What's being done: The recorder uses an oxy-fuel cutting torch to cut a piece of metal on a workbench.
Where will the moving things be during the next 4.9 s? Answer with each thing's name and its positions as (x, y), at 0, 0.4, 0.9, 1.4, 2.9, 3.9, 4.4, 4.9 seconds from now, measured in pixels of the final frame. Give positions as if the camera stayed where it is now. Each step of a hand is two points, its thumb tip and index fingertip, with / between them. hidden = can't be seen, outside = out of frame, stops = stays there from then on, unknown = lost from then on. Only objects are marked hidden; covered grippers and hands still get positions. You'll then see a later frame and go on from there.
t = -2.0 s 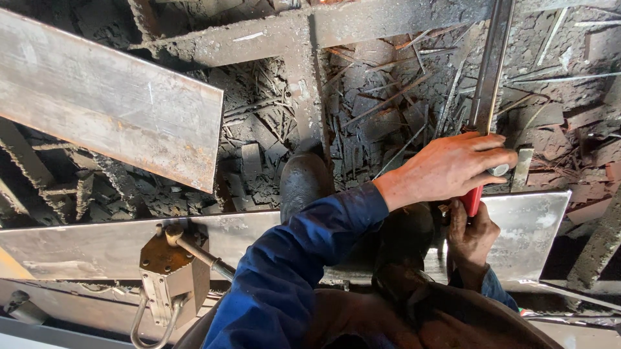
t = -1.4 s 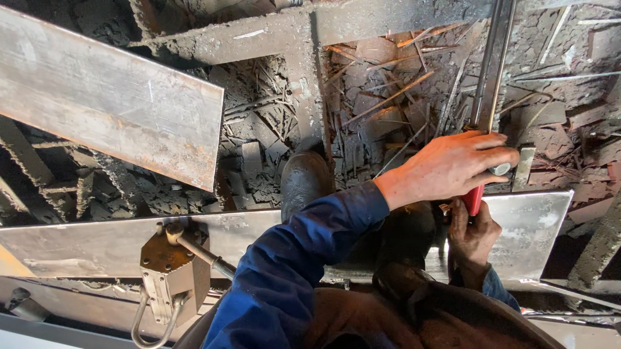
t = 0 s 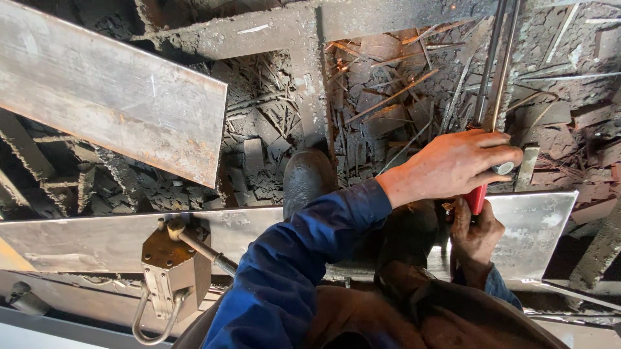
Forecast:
oxy-fuel cutting torch with red handle: (484, 128) (484, 128) (483, 128) (481, 127) (479, 127) (476, 127) (476, 128) (487, 159)
left hand: (502, 182)/(520, 156) (503, 182)/(520, 156) (502, 182)/(517, 156) (502, 181)/(516, 156) (497, 180)/(512, 156) (496, 179)/(511, 157) (496, 180)/(512, 158) (502, 214)/(538, 189)
right hand: (461, 198)/(466, 196) (462, 198)/(465, 197) (461, 198)/(466, 199) (460, 198)/(466, 199) (460, 198)/(465, 200) (460, 197)/(464, 198) (460, 198)/(466, 201) (466, 237)/(459, 232)

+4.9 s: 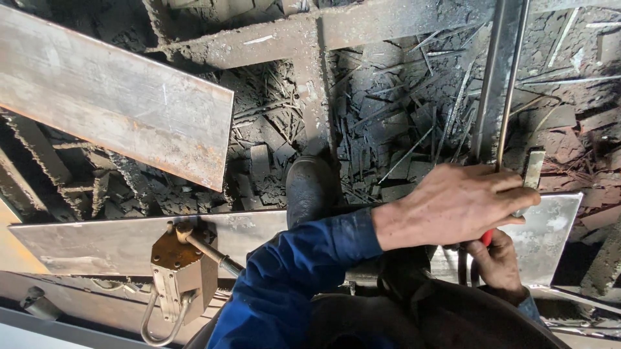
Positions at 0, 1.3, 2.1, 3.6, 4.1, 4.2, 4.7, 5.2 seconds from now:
oxy-fuel cutting torch with red handle: (487, 163) (508, 151) (491, 152) stops
left hand: (499, 216)/(534, 192) (512, 213)/(544, 187) (496, 206)/(511, 182) (495, 206)/(517, 184) (493, 206)/(511, 184) stops
right hand: (469, 241)/(462, 237) (472, 229)/(473, 220) (467, 218)/(473, 213) (470, 219)/(479, 214) stops

